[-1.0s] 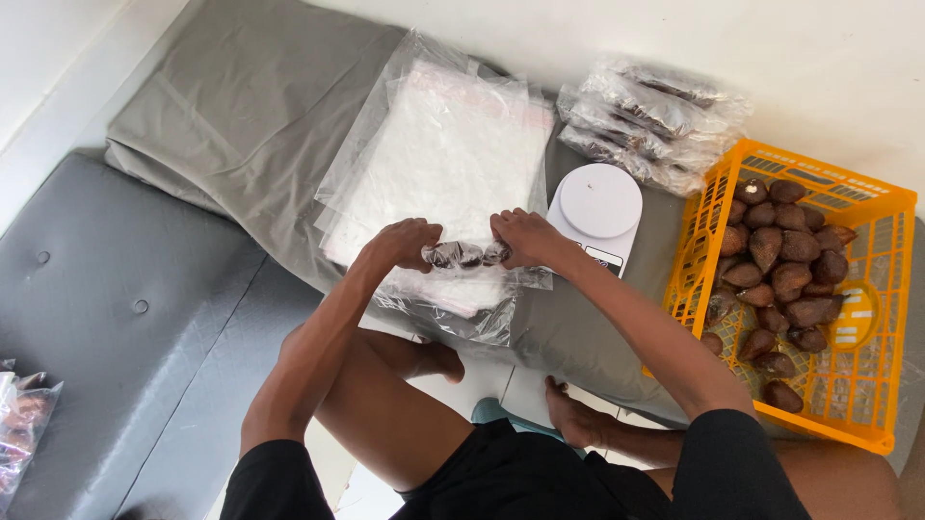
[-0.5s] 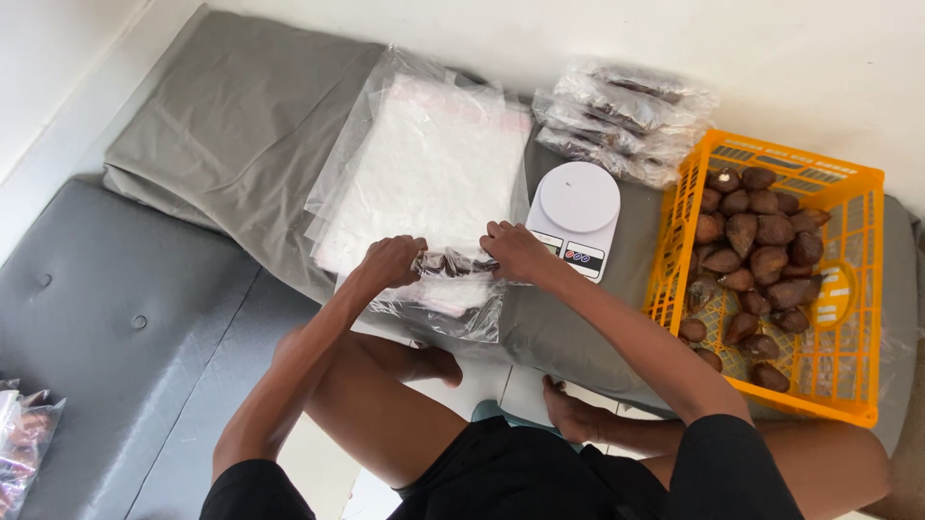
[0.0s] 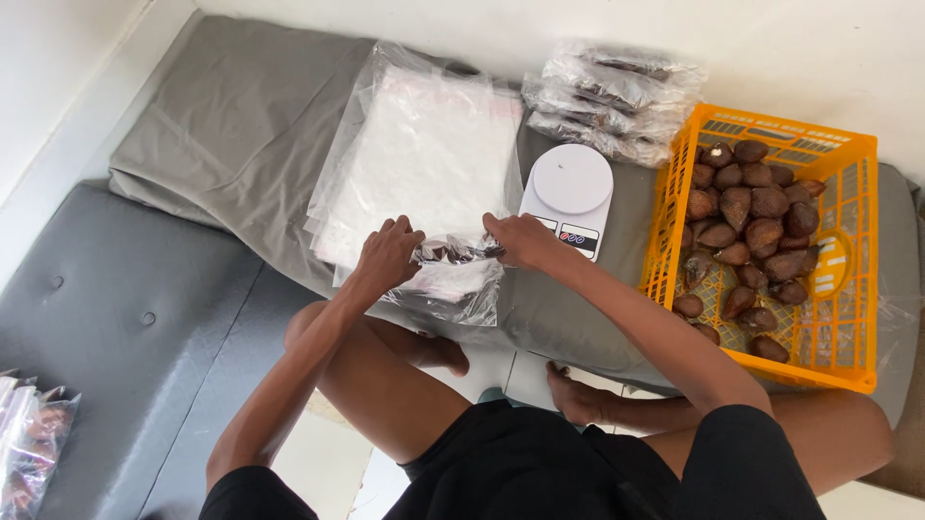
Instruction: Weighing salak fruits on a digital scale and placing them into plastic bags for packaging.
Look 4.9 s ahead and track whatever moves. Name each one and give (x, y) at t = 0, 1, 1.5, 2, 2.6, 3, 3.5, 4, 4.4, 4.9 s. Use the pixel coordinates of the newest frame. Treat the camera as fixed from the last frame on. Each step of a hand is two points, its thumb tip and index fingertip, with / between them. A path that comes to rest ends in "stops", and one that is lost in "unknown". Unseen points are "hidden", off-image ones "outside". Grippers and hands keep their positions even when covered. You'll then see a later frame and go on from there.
clear plastic bag of salak fruits: (457, 253) (541, 286) (604, 233) (628, 88) (628, 73) (630, 75) (629, 71) (624, 76) (622, 71) (625, 52)
left hand: (416, 266)/(420, 244) (514, 315)/(511, 289) (545, 246)/(566, 215) (592, 103)/(620, 64) (611, 67)/(614, 50) (603, 77)/(619, 55) (607, 72)/(618, 44) (574, 85)/(605, 51) (574, 84)/(593, 52) (584, 65)/(594, 38)
right hand: (503, 259)/(489, 229) (572, 320)/(573, 279) (629, 257)/(641, 230) (665, 127)/(667, 88) (655, 98)/(667, 75) (655, 99)/(661, 67) (652, 103)/(658, 69) (662, 101)/(659, 69) (661, 98)/(660, 57) (671, 61)/(667, 27)

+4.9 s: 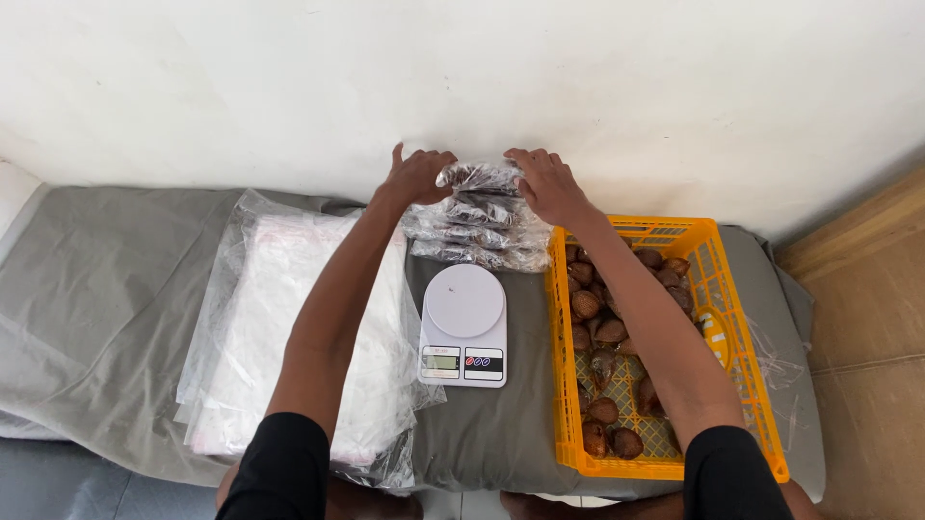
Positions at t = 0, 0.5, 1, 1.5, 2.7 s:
clear plastic bag of salak fruits: (480, 176) (495, 187) (498, 192) (493, 194) (490, 194)
left hand: (449, 190)/(452, 164) (465, 172)/(454, 166) (465, 188)/(462, 161) (460, 187)/(462, 169) (468, 203)/(475, 177)
right hand: (521, 183)/(509, 155) (536, 175)/(534, 170) (539, 182)/(544, 182) (525, 204)/(526, 184) (502, 231)/(493, 188)

